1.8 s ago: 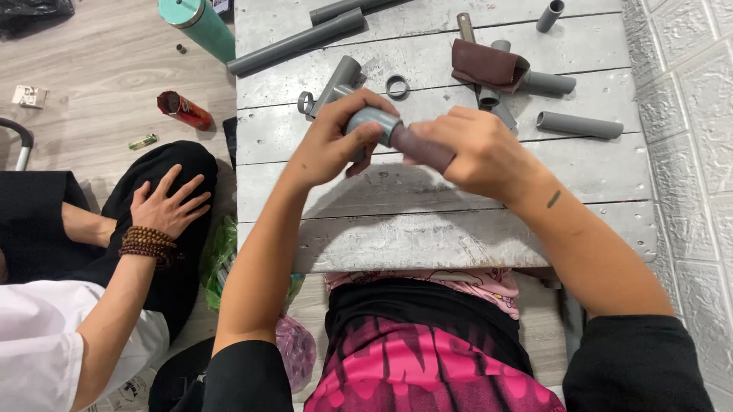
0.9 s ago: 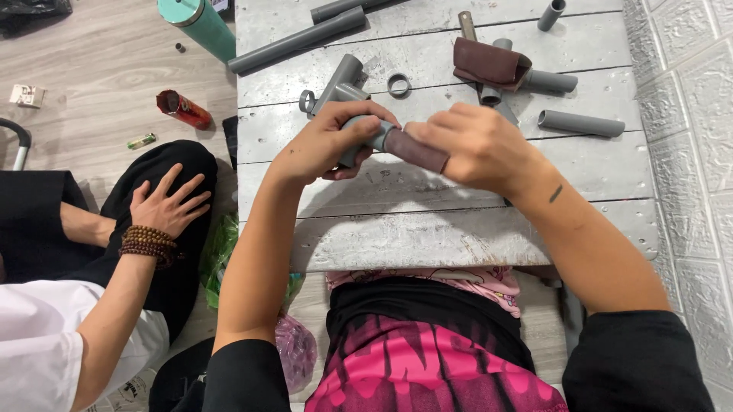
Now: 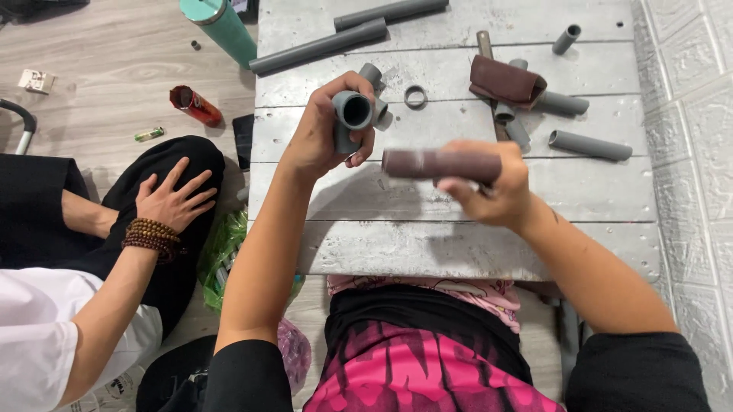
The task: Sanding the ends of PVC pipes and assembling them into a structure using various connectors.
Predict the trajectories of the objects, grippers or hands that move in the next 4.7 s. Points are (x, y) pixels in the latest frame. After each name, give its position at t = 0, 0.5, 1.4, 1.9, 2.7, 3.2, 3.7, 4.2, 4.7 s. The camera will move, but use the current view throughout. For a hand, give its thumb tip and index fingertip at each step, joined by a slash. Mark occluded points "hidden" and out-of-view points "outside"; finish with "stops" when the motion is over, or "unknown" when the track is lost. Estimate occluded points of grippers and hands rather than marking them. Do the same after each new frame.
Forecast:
gray PVC elbow fitting: (349, 117) (351, 123) (378, 147) (382, 145) (384, 132) (379, 130) (385, 125) (400, 174) (400, 174)
rolled maroon sandpaper: (441, 165) (449, 228) (456, 171) (451, 156) (450, 145) (445, 143) (470, 110) (463, 118) (442, 123)
left hand: (312, 96)/(375, 100) (320, 107)/(377, 105) (356, 118)/(405, 138) (374, 115)/(415, 132) (414, 158)/(417, 121) (414, 149)/(411, 121) (414, 146)/(412, 119) (419, 145)/(411, 130) (423, 143)/(430, 135)
right hand: (435, 185)/(430, 174) (446, 247)/(435, 230) (448, 179)/(442, 158) (439, 157)/(430, 145) (435, 144)/(431, 134) (426, 147)/(430, 131) (462, 115)/(467, 110) (459, 126)/(462, 112) (442, 136)/(435, 117)

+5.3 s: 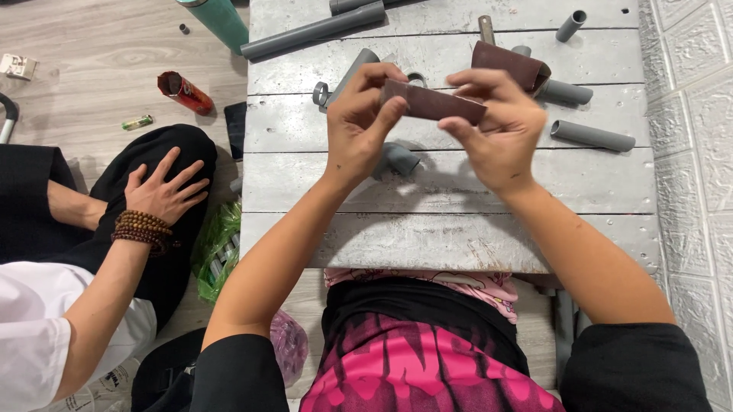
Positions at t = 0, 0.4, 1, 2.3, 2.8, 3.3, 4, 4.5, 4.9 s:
gray PVC elbow fitting: (395, 160) (395, 160) (395, 160) (406, 132) (411, 132) (384, 101) (388, 107) (407, 116) (405, 83)
rolled maroon sandpaper: (433, 103) (421, 117) (442, 118) (427, 141) (426, 142) (442, 104) (441, 113) (453, 118) (450, 107)
left hand: (407, 106)/(409, 115) (433, 127)/(416, 135) (402, 165)/(405, 142) (416, 152)/(426, 122) (428, 154)/(429, 123) (407, 123)/(408, 83) (406, 125)/(409, 97) (426, 140)/(423, 96) (382, 91)/(367, 34)
right hand: (440, 119)/(456, 135) (417, 125)/(418, 94) (432, 120)/(446, 106) (435, 154)/(440, 133) (427, 147)/(443, 139) (428, 115)/(465, 55) (429, 136)/(426, 88) (435, 132)/(433, 100) (425, 122)/(430, 91)

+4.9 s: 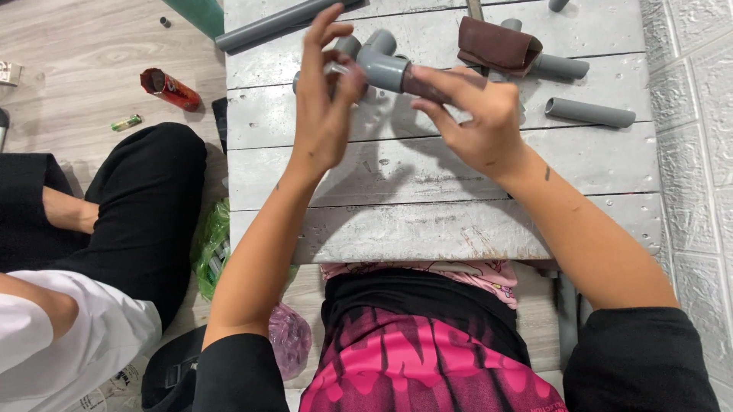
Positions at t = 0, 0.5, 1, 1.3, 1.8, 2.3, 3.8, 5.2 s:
gray PVC elbow fitting: (379, 64) (342, 97) (338, 99) (351, 105) (378, 100) (373, 110) (385, 110) (376, 110)
rolled maroon sandpaper: (438, 86) (395, 123) (400, 113) (400, 139) (440, 99) (436, 119) (451, 100) (441, 109)
left hand: (363, 73)/(342, 11) (357, 56)/(360, 65) (362, 69)/(344, 67) (374, 76)/(375, 76) (402, 119)/(389, 76) (390, 110)/(401, 95) (411, 133)/(387, 86) (406, 135)/(385, 77)
right hand: (413, 103)/(414, 70) (382, 138)/(364, 109) (386, 130)/(390, 72) (404, 144)/(367, 136) (420, 123)/(413, 74) (422, 123)/(397, 105) (429, 123)/(412, 86) (418, 133)/(409, 81)

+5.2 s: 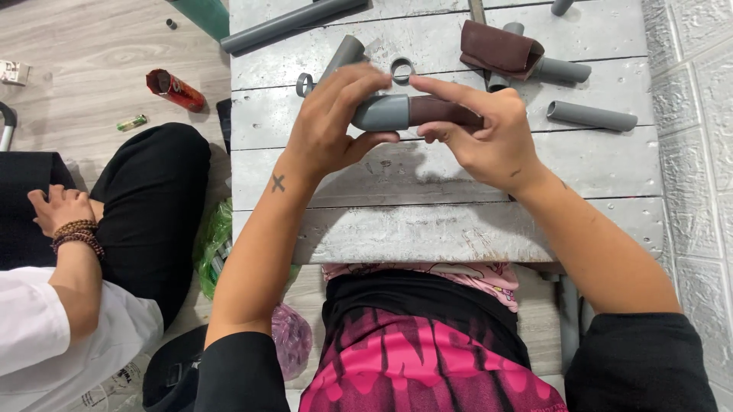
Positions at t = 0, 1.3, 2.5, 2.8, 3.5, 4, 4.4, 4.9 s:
gray PVC elbow fitting: (379, 112) (384, 112) (369, 109) (377, 100) (382, 105) (370, 127) (372, 91) (303, 66)
rolled maroon sandpaper: (444, 111) (451, 107) (425, 122) (449, 97) (439, 102) (432, 120) (444, 100) (433, 57)
left hand: (409, 137)/(389, 79) (415, 126)/(398, 83) (379, 83)/(374, 26) (415, 134)/(393, 58) (411, 135)/(400, 60) (395, 137)/(386, 108) (417, 135)/(379, 47) (283, 53)/(314, 39)
right hand: (421, 135)/(413, 83) (424, 128)/(414, 71) (410, 137)/(407, 83) (425, 114)/(421, 48) (427, 120)/(428, 52) (421, 131)/(404, 90) (436, 115)/(420, 66) (447, 72)/(444, 12)

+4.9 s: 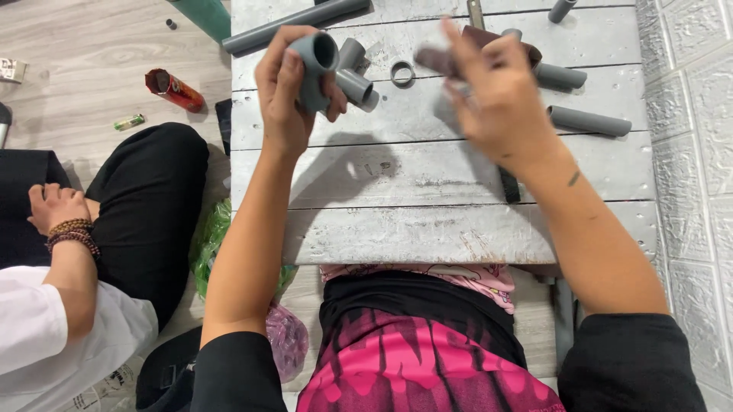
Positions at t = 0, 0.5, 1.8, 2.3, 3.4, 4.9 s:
gray PVC elbow fitting: (313, 69) (324, 118) (395, 102) (397, 112) (399, 125) (403, 126)
rolled maroon sandpaper: (444, 62) (439, 82) (442, 71) stops
folded maroon sandpaper: (510, 48) (510, 48) (483, 33) (481, 56) (481, 56) (489, 35)
gray PVC tee with attached pipe: (544, 76) (544, 76) (552, 34) (468, 114) (467, 148) (499, 94)
left hand: (295, 55)/(324, 43) (305, 105)/(355, 103) (400, 107)/(423, 85) (414, 115)/(442, 93) (435, 148)/(436, 120) (404, 139)/(408, 112)
right hand: (449, 80)/(449, 22) (453, 109)/(447, 61) (523, 66)/outside (435, 128)/(438, 98) (432, 144)/(459, 136) (505, 54)/(497, 47)

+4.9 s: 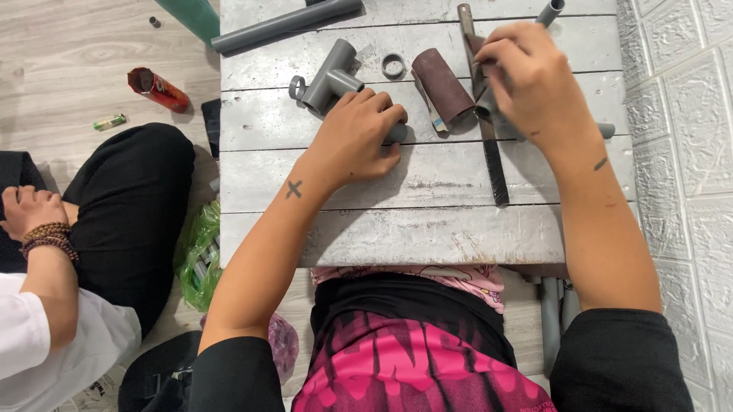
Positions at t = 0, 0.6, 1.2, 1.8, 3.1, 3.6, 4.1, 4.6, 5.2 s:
gray PVC elbow fitting: (393, 134) (364, 169) stops
rolled maroon sandpaper: (442, 86) (433, 86) (420, 99) (427, 99) (428, 103) (427, 102) (430, 103) (431, 91) (426, 84)
folded maroon sandpaper: (478, 48) (495, 46) stops
gray PVC tee with attached pipe: (493, 105) (546, 108) stops
left hand: (392, 147)/(396, 120) (410, 103)/(413, 54) (405, 114)/(413, 74) (414, 115)/(416, 75) (404, 115)/(410, 77) (405, 119)/(407, 81) (404, 121)/(409, 94) (397, 118)/(398, 105) (401, 109)/(402, 45)
right hand: (490, 66)/(482, 59) (456, 103)/(460, 90) (427, 121)/(425, 80) (442, 106)/(442, 71) (450, 111)/(441, 86) (440, 113)/(437, 84) (442, 119)/(441, 85) (446, 104)/(446, 58) (446, 99)/(437, 63)

